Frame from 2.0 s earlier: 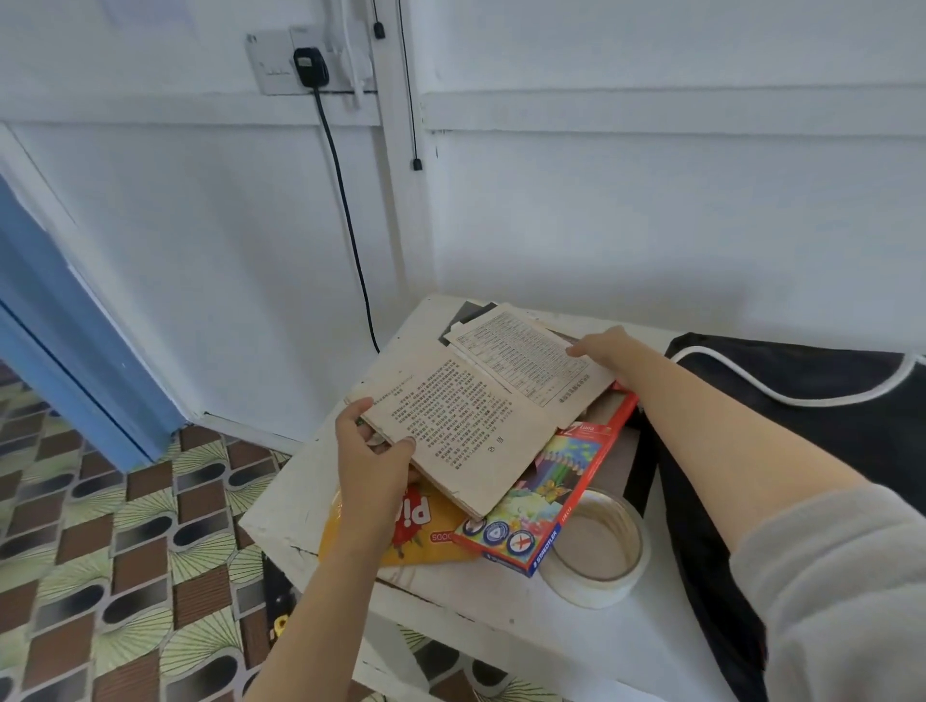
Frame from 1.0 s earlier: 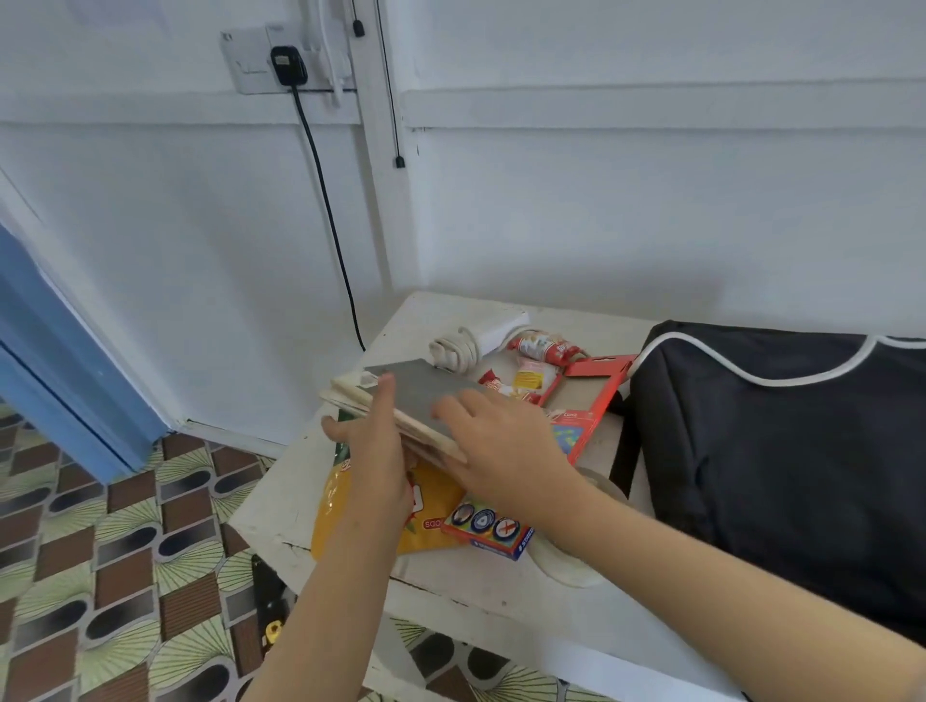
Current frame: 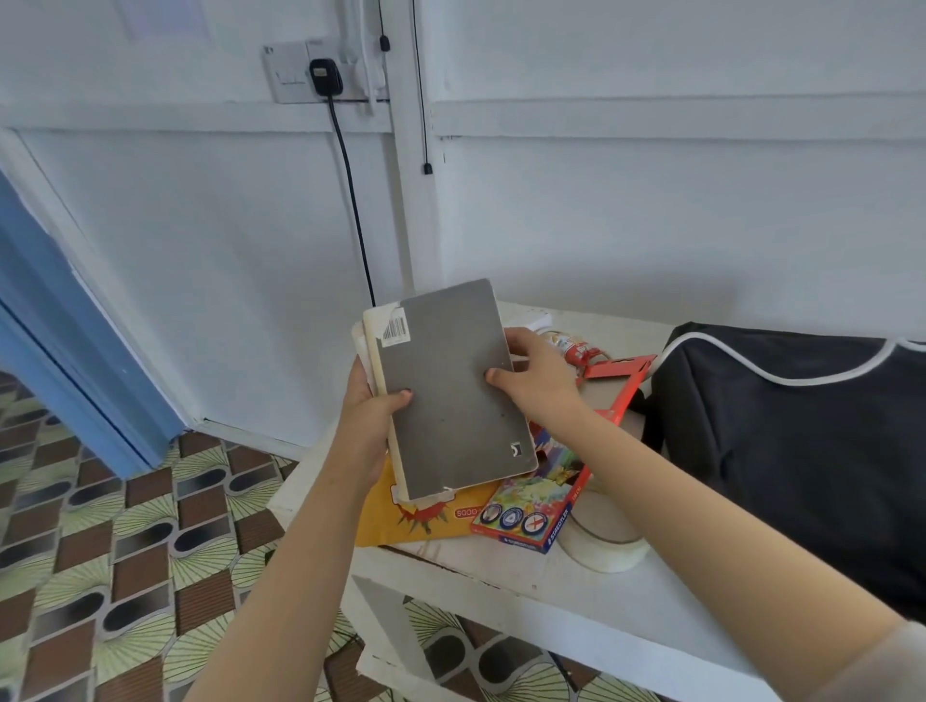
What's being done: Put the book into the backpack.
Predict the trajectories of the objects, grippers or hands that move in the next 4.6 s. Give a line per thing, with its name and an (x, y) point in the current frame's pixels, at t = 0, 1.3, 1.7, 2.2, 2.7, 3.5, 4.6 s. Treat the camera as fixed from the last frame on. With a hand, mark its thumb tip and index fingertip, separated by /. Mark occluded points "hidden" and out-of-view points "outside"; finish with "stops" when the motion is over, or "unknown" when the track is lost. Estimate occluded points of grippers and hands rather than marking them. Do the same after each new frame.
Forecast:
gray-covered book: (446, 388) (469, 348) (548, 377) (916, 481) outside outside outside
black backpack: (803, 456) (803, 456) (803, 456) (803, 456) (915, 504) outside outside
left hand: (411, 392)/(388, 344) (448, 327)/(336, 237) (544, 308)/(559, 268) (879, 386)/outside outside (908, 444)/outside (877, 399)/outside
right hand: (490, 365)/(488, 331) (521, 311)/(542, 201) (646, 308)/(617, 274) outside outside outside outside

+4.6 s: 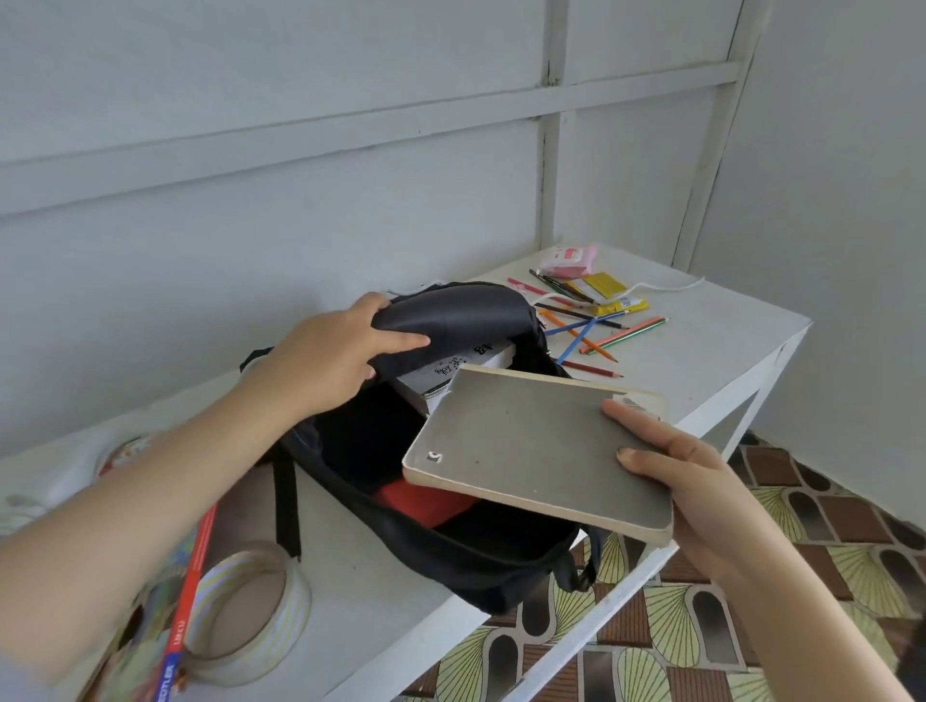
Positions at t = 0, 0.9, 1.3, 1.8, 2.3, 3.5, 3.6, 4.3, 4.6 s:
gray-covered book: (538, 449) (435, 365) (432, 363) hidden hidden hidden hidden hidden hidden
black backpack: (420, 441) (445, 433) (446, 431) (437, 420) (409, 450) stops
left hand: (371, 357)/(427, 325) (363, 332)/(417, 288) (358, 338)/(417, 297) (353, 397)/(374, 393) outside outside outside outside outside
right hand: (615, 456)/(599, 408) (456, 393)/(467, 348) (449, 374)/(460, 339) (294, 518)/(292, 533) (59, 585)/(48, 586) outside outside (12, 541)/(31, 415) (103, 501)/(82, 445)

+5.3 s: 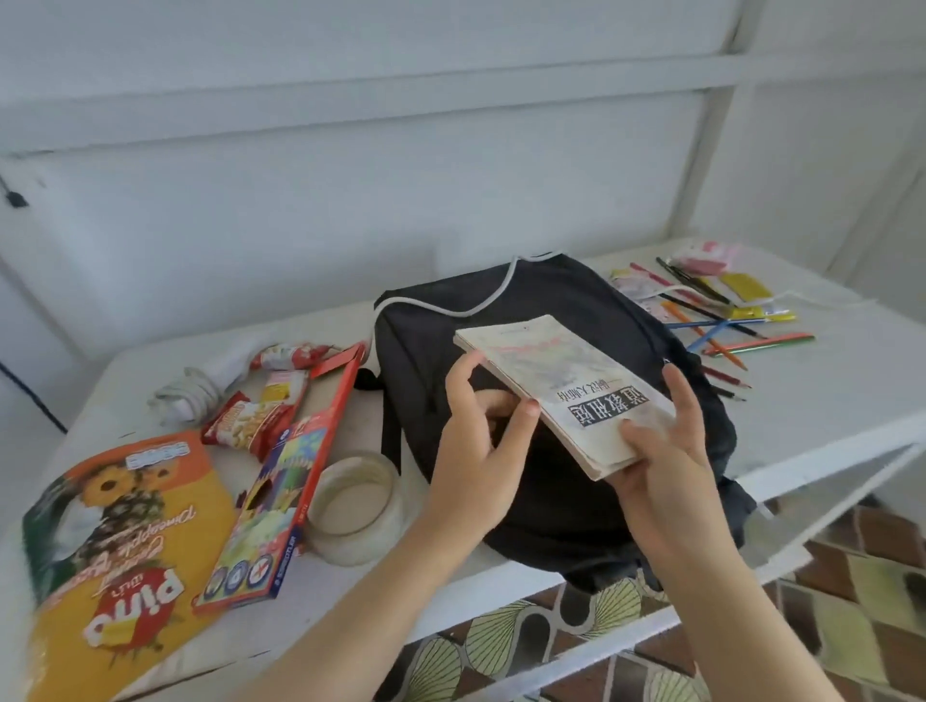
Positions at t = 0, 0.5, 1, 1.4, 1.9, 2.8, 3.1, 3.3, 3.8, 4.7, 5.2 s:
white book with Chinese title: (567, 391) (640, 431) (730, 395) (742, 426) (724, 461) (704, 462) (658, 413) (611, 369) (592, 344) (564, 327) hidden
black backpack: (543, 420) (543, 420) (543, 400) (549, 402) (537, 403) (540, 403) (554, 400) (554, 405) (553, 403) (563, 405) (569, 393)
left hand: (540, 405)/(497, 351) (626, 552)/(616, 450) (555, 398)/(595, 393) (555, 391)/(569, 343) (505, 352)/(555, 347) (521, 334)/(566, 287) (523, 287)/(564, 254) (530, 273)/(570, 242) (529, 276)/(568, 240) (525, 275)/(563, 241) (499, 351)/(529, 301)
right hand: (620, 421)/(658, 357) (703, 473)/(710, 418) (800, 465)/(807, 406) (800, 494)/(802, 446) (771, 520)/(769, 481) (783, 510)/(771, 443) (735, 438)/(710, 378) (685, 396)/(662, 345) (614, 376)/(626, 328) (575, 330)/(595, 316) (463, 458)/(451, 462)

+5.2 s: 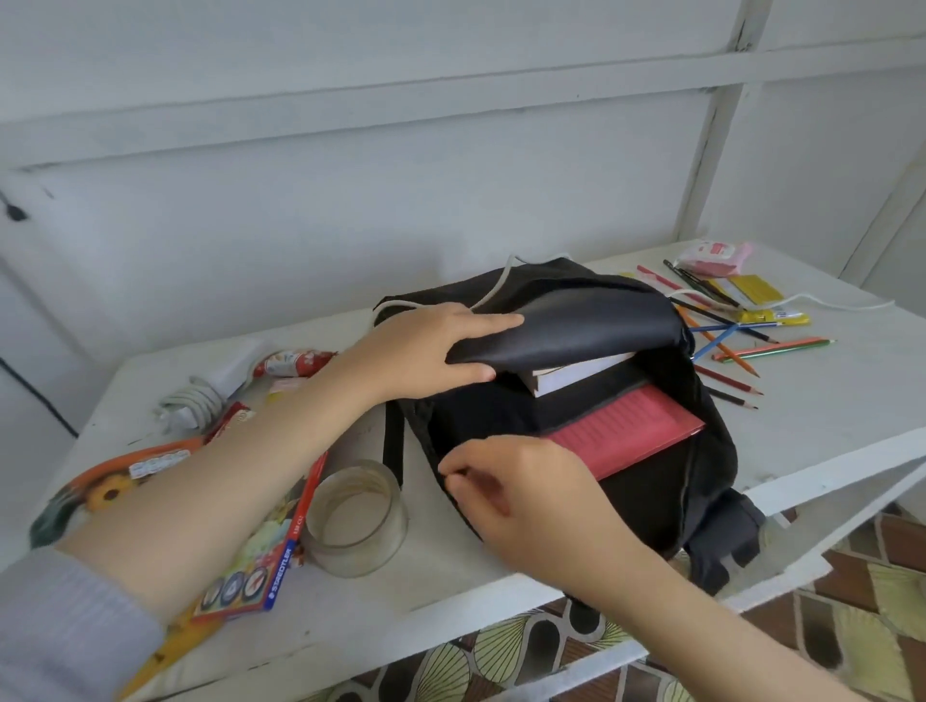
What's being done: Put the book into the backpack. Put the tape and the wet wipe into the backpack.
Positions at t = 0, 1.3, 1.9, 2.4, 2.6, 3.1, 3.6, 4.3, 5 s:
black backpack: (564, 405) (525, 423) (533, 414) (539, 422) (530, 418) (532, 416) (539, 410) (552, 370) (552, 370)
roll of clear tape: (353, 518) (605, 405) (699, 410) (676, 425) (660, 419) (633, 401) stops
pink wet wipe pack: (715, 256) (715, 256) (715, 256) (715, 256) (715, 256) (715, 256) (715, 256) (721, 247) (714, 231)
left hand: (493, 362)/(522, 311) (530, 487)/(525, 426) (538, 450)/(548, 410) (487, 322)/(472, 292) (487, 322)/(472, 293) (483, 331)/(503, 288) (658, 285)/(650, 267) (632, 277)/(624, 269) (629, 275)/(624, 250)
right hand: (453, 476)/(442, 479) (614, 461)/(630, 423) (708, 468)/(733, 432) (684, 474)/(706, 444) (668, 463)/(687, 436) (639, 431)/(672, 382) (749, 354)/(761, 333) (726, 251)/(742, 244) (746, 245)/(767, 200)

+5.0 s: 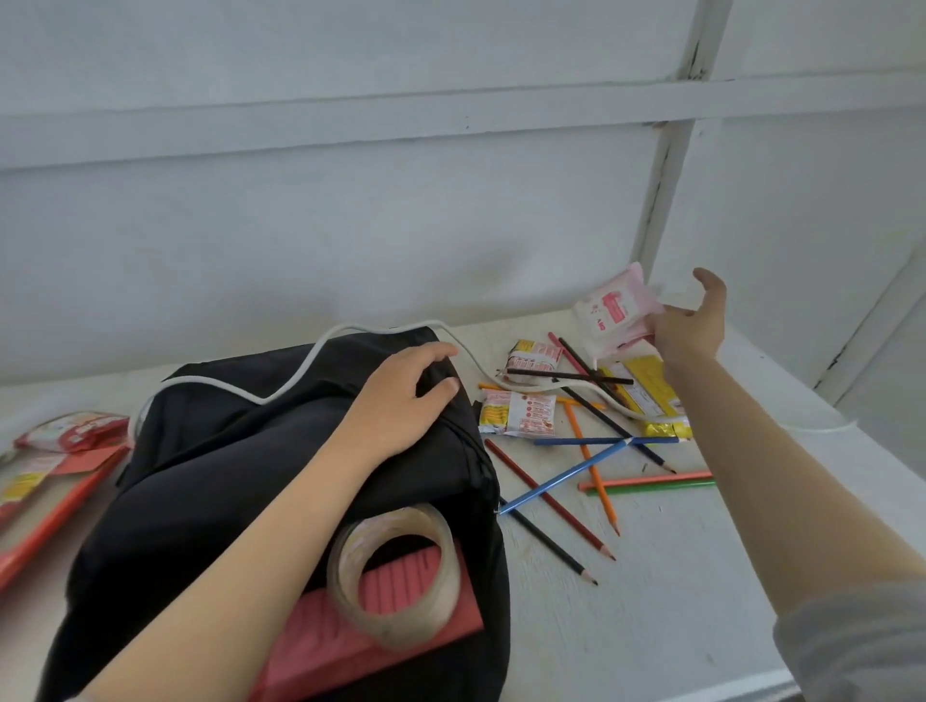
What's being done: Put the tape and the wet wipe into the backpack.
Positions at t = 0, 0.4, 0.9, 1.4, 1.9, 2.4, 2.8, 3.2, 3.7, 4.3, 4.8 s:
black backpack: (289, 507) (289, 507) (289, 507) (289, 507) (234, 618) (248, 628) (239, 627) (237, 619) (232, 626) (259, 619) (242, 611)
pink wet wipe pack: (618, 311) (496, 368) (449, 402) (356, 480) (185, 687) (131, 678) (148, 550) (164, 512) (180, 478) (132, 510) hidden
left hand: (456, 375)/(462, 338) (385, 311)/(375, 285) (382, 369)/(356, 322) (201, 546)/(248, 526) (156, 536)/(173, 465) (129, 448)/(183, 415) (117, 429)/(170, 416) (110, 408)/(167, 392) (107, 414)/(168, 392) (134, 451)/(180, 418) outside
right hand: (656, 334)/(692, 277) (561, 373)/(587, 310) (492, 423)/(502, 363) (428, 504)/(432, 440) (312, 697)/(279, 645) (232, 673)/(215, 641) (157, 582)/(188, 513) (171, 529)/(227, 482) (201, 507)/(212, 479) (167, 576)/(178, 572) outside

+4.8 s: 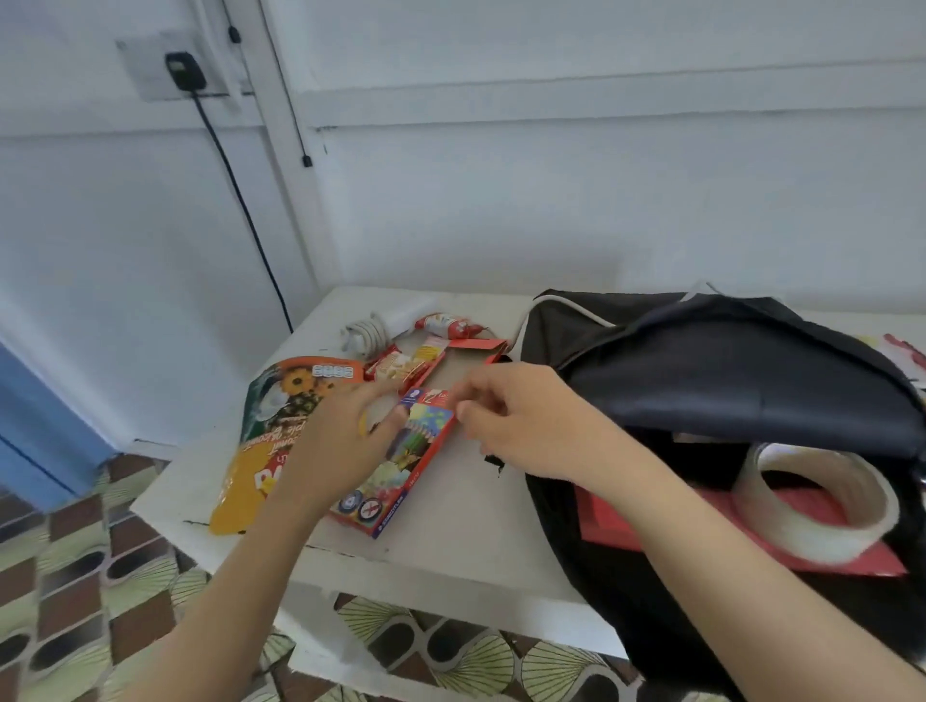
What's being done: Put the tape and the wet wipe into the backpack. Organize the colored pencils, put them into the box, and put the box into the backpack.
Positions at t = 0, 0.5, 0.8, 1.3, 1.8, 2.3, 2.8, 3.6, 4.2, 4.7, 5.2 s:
colored pencil box: (412, 441) (403, 412) (411, 358) (580, 359) outside outside outside outside stops
left hand: (409, 403)/(405, 380) (404, 479)/(364, 407) (383, 464)/(350, 356) (451, 428)/(487, 309) (798, 410)/(904, 284) outside outside outside outside outside outside
right hand: (463, 400)/(447, 407) (438, 417)/(470, 376) (477, 321)/(543, 297) (752, 337)/(744, 311) outside outside outside outside outside outside outside

